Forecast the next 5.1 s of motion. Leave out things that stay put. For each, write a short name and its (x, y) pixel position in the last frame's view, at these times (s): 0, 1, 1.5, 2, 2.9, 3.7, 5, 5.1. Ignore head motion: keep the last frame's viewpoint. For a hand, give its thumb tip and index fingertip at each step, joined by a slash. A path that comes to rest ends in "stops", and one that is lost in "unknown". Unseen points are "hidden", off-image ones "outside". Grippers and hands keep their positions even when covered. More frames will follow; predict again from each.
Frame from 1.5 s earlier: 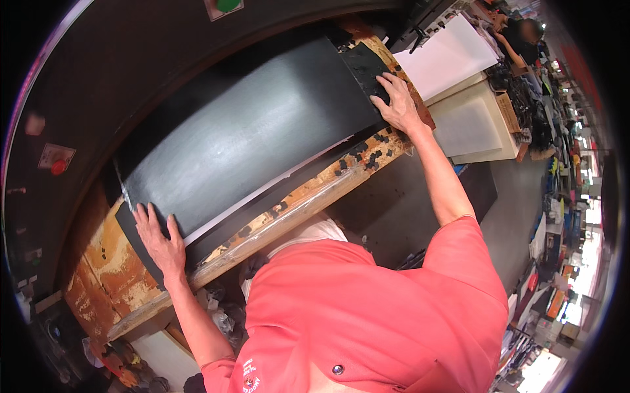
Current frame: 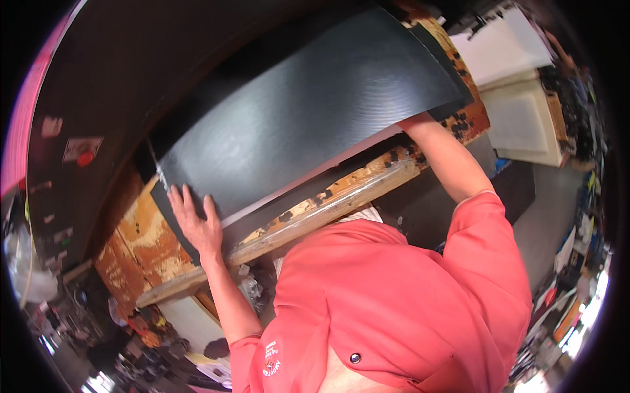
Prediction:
sole-shaped metal cutting die: hidden (334, 104) (187, 167) (179, 177) (188, 195) hidden (184, 164) (184, 166)
large glossy black sheet: (300, 118) (249, 130) stops
worn wooden sliding board: (281, 172) (281, 172) (281, 172) (281, 172) (245, 197) (252, 197) (224, 192) (224, 192)
left hand: (205, 199)/(184, 185) (190, 204)/(174, 191) (191, 210)/(180, 192) (184, 217)/(174, 198) (241, 238)/(241, 244) (225, 221)/(229, 227) (196, 205)/(183, 192) (197, 205)/(183, 192)
right hand: (370, 87)/(372, 81) (347, 136)/(346, 80) (211, 189)/(192, 155) (204, 203)/(185, 175) (222, 176)/(217, 160) (322, 157)/(329, 159) (204, 178)/(192, 142) (204, 182)/(193, 146)

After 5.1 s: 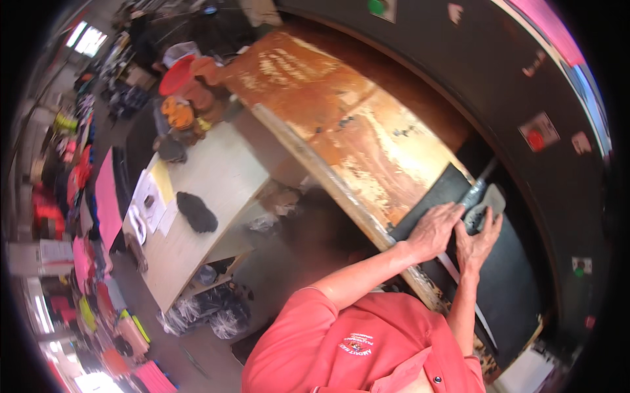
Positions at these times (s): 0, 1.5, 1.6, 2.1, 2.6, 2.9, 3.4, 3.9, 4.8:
sole-shaped metal cutting die: (484, 209) (500, 230) (500, 231) (498, 241) (496, 237) (496, 231) (479, 244) stops
worn wooden sliding board: (399, 187) (399, 187) (399, 187) (399, 187) (399, 187) (399, 187) (435, 240) (437, 252) (441, 259)
left hand: (453, 225)/(460, 206) (392, 157)/(393, 151) (398, 156)/(401, 150) (390, 160)/(388, 168) (416, 184)/(418, 176) (437, 281)/(443, 279) (437, 267)/(433, 266) (441, 259)/(432, 256) (442, 269)/(431, 267)
right hand: (461, 220)/(489, 208) (505, 244)/(506, 223) (505, 245)/(506, 224) (479, 257)/(498, 242) (477, 250)/(497, 237) (476, 246)/(498, 234) (512, 278)/(519, 274) (491, 319)/(489, 320) (489, 315)/(486, 315)

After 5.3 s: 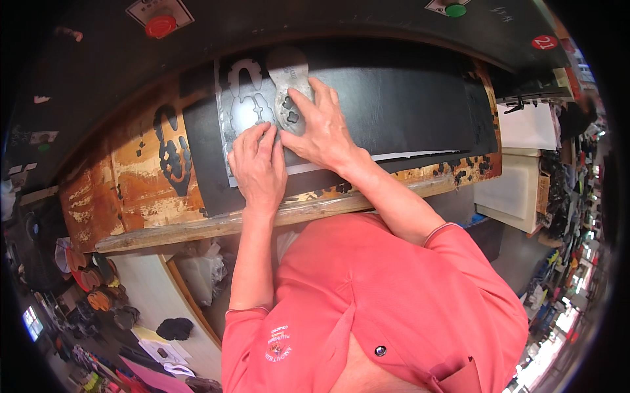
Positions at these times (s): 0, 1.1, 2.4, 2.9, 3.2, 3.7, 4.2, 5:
sole-shaped metal cutting die: (289, 88) (321, 89) (336, 84) (341, 100) (335, 109) (335, 109) (335, 109) (344, 83)
black cut-out sole piece: hidden (301, 113) (171, 154) stops
worn wooden sliding board: (281, 152) (281, 152) (281, 152) (306, 150) (317, 168) (321, 177) (315, 178) (313, 135)
left hand: (277, 143)/(274, 125) (287, 127)/(291, 122) (259, 187)/(258, 179) (288, 186)/(285, 187) (275, 181)/(271, 184) (275, 175)/(267, 183) (279, 180)/(271, 189) (320, 139)/(318, 124)
right hand: (284, 132)/(294, 90) (329, 102)/(327, 77) (333, 121)/(342, 86) (354, 112)/(370, 88) (454, 78)/(451, 81) (396, 150)/(398, 152) (401, 153)/(402, 155) (346, 121)/(353, 83)

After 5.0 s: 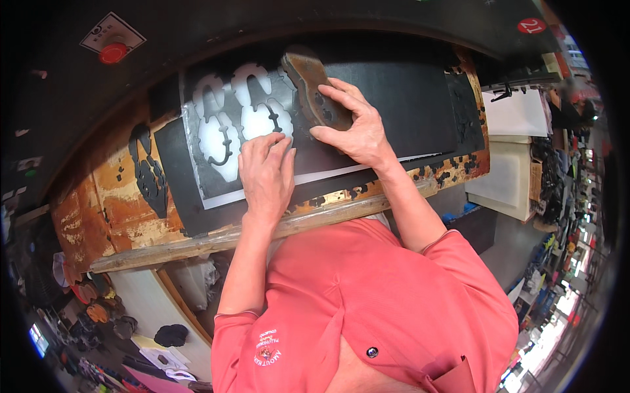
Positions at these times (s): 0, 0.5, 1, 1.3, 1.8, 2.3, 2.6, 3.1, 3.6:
sole-shaped metal cutting die: (313, 90) (339, 89) (344, 88) (352, 88) (366, 90) (364, 96) (364, 96) (360, 90) (359, 93)
black cut-out sole piece: hidden (316, 108) (316, 108) (316, 108) (316, 108) (308, 98) (391, 85) (220, 142) (134, 163)
thin curved black scrap: (275, 120) (276, 107) (292, 111) (299, 114) (288, 115) (287, 115) (290, 115) (258, 119) (258, 119)
left hand: (290, 153)/(286, 138) (293, 115)/(277, 103) (294, 122)/(290, 104) (309, 130)/(299, 105) (294, 125)/(281, 113) (297, 125)/(283, 121) (305, 120)/(296, 110) (202, 130)/(214, 120) (129, 169)/(118, 166)
right hand: (315, 133)/(321, 90) (348, 108)/(341, 81) (360, 108)/(347, 79) unknown

